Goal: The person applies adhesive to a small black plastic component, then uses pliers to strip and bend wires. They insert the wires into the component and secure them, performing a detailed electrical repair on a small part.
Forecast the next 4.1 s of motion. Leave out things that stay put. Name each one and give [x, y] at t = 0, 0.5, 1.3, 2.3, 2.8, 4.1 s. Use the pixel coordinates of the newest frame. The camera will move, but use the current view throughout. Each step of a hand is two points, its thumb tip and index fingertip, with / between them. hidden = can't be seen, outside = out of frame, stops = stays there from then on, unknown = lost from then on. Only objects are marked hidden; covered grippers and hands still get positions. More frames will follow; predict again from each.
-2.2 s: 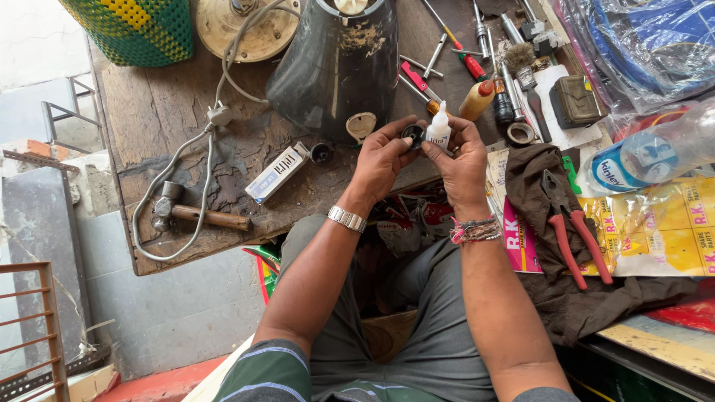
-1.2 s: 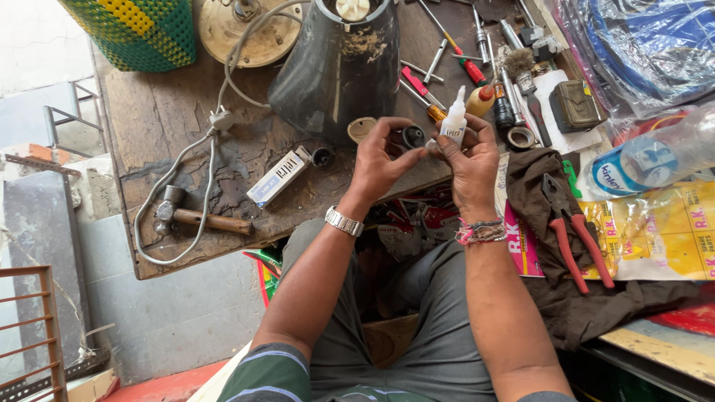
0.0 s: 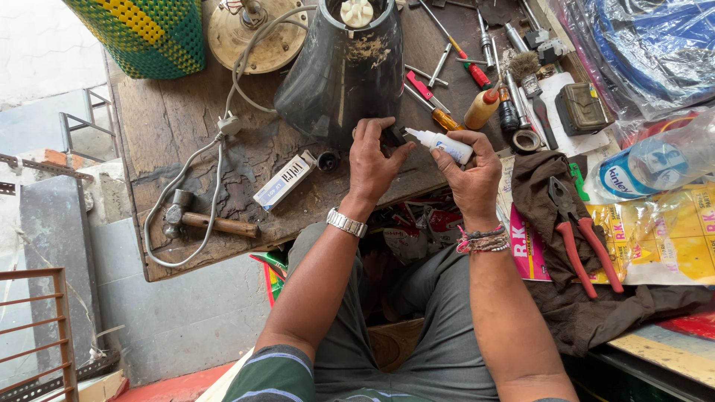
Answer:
small white glue bottle: [445, 146] [441, 148] [457, 139] [444, 147] [447, 148] [486, 132]
left hand: [414, 145]/[392, 120] [414, 147]/[393, 121] [408, 136]/[398, 121] [394, 126]/[393, 135] [396, 128]/[393, 135] [390, 128]/[393, 140]
right hand: [436, 151]/[449, 135] [431, 154]/[444, 138] [453, 144]/[467, 130] [436, 151]/[450, 137] [439, 152]/[452, 138] [485, 138]/[501, 135]

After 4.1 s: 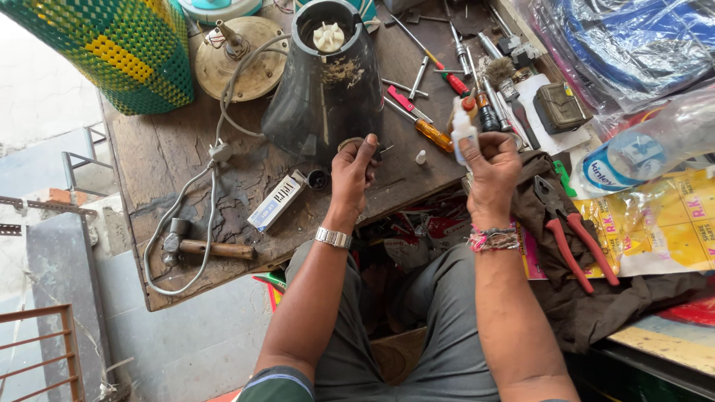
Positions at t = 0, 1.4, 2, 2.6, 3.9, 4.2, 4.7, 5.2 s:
small black plastic knob: [374, 154] [376, 152] [374, 146] [376, 146] [376, 149] [379, 150] [378, 145] [388, 197]
red-handled pliers: [565, 224] [565, 224] [565, 224] [566, 221] [402, 186] [404, 187] [411, 188] [417, 216]
left hand: [370, 139]/[375, 149] [365, 138]/[391, 145] [363, 136]/[372, 141] [367, 141]/[372, 142] [369, 139]/[370, 138] [373, 141]/[373, 142] [349, 138]/[373, 132] [361, 143]/[369, 148]
right hand: [464, 140]/[479, 135] [440, 146]/[443, 141] [539, 161]/[549, 152] [557, 258]/[577, 255] [400, 214]/[401, 200] [400, 216]/[407, 202] [406, 213]/[411, 199] [416, 218]/[416, 206]

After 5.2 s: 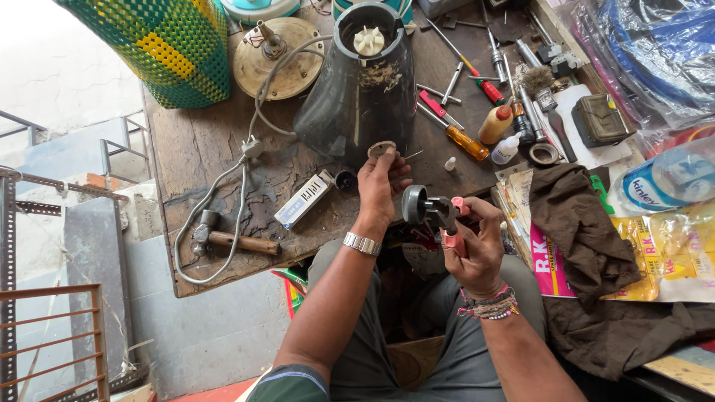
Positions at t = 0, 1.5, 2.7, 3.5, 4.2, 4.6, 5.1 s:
small black plastic knob: [414, 204] [425, 224] [424, 227] [432, 237] [438, 242] [414, 155] [408, 145]
red-handled pliers: [449, 220] [453, 220] [458, 222] [459, 225] [464, 224] [441, 185] [431, 178]
left hand: [389, 151]/[397, 156] [394, 155]/[398, 157] [394, 155]/[398, 156] [395, 157]/[398, 159] [396, 155]/[399, 158] [387, 147]/[406, 140] [402, 145]/[404, 135]
right hand: [441, 228]/[442, 215] [448, 237]/[446, 226] [450, 238]/[449, 226] [450, 241]/[448, 227] [451, 235]/[453, 227] [439, 217]/[440, 202] [426, 215]/[427, 203]

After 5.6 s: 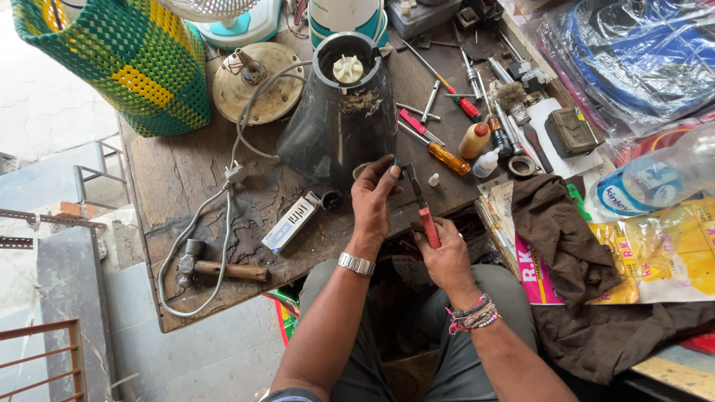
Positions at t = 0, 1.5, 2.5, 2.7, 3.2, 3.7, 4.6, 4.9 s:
small black plastic knob: [397, 169] [390, 167] [392, 169] [391, 170] [384, 171] [383, 175] [368, 163] [364, 180]
red-handled pliers: [422, 208] [414, 208] [416, 208] [415, 210] [426, 208] [427, 209] [555, 223] [560, 230]
left hand: [393, 170]/[392, 158] [388, 167]/[388, 157] [391, 168]/[390, 158] [388, 167]/[390, 159] [365, 162]/[394, 163] [366, 164]/[394, 163] [352, 158]/[367, 147] [347, 177]/[364, 165]
right hand: [416, 234]/[416, 223] [410, 234]/[408, 223] [410, 237]/[409, 222] [407, 240]/[408, 218] [420, 230]/[416, 215] [422, 230]/[415, 216] [535, 248]/[556, 230] [542, 252]/[560, 240]

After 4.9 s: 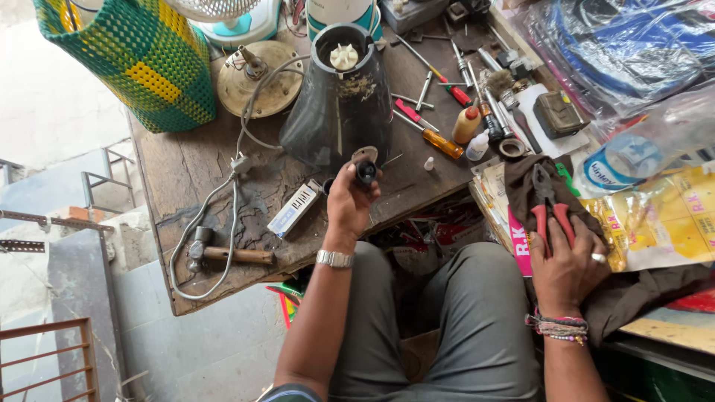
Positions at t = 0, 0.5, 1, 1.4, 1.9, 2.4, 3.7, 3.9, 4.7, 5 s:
small black plastic knob: [365, 171] [375, 242] [377, 235] [410, 259] [393, 198] [407, 167] stops
short thin whitish wire: hidden hidden hidden hidden hidden hidden hidden hidden [424, 141] [447, 127]
left hand: [349, 168]/[365, 157] [367, 235]/[376, 230] [366, 228]/[375, 224] [377, 248]/[381, 251] [406, 209]/[387, 189] [415, 202]/[395, 168] [426, 249]/[415, 229] [422, 242]/[409, 224] [421, 141]/[423, 136] [403, 80]/[402, 74]
right hand: [534, 236]/[549, 224] [561, 280]/[574, 268] [585, 260]/[586, 250] [585, 277]/[584, 264] [555, 230]/[557, 223] [570, 171]/[579, 162] [468, 17]/[474, 17] [469, 14]/[474, 16] [429, 139]/[426, 144] [455, 125]/[454, 127]

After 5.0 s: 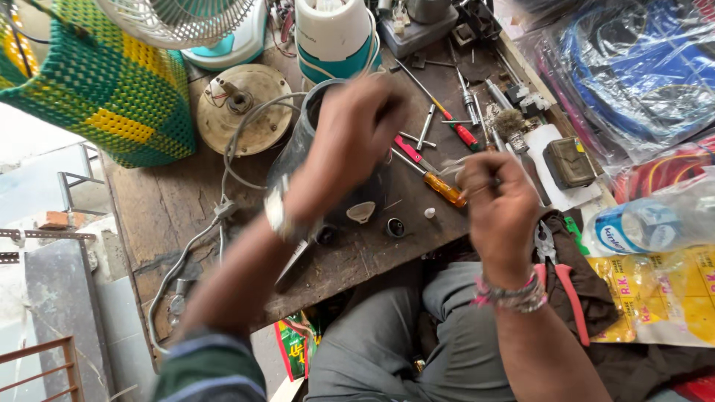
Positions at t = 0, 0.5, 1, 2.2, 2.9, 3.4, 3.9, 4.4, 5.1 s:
short thin whitish wire: [452, 166] [411, 254] [422, 209] [403, 177] [468, 173] [406, 177] [420, 310] [467, 330] [509, 355]
left hand: [405, 110]/[404, 101] [431, 65]/[432, 56] [443, 44]/[442, 28] [390, 193]/[396, 189] [358, 193]/[363, 189] [400, 191]/[401, 181] [442, 397]/[468, 389] outside/[464, 401] outside
right hand: [462, 166]/[461, 167] [415, 258]/[422, 250] [436, 206]/[438, 202] [415, 170]/[412, 166] [497, 136]/[484, 143] [413, 169]/[409, 163] [401, 181]/[401, 166] [395, 185]/[394, 175] [392, 186]/[390, 180]

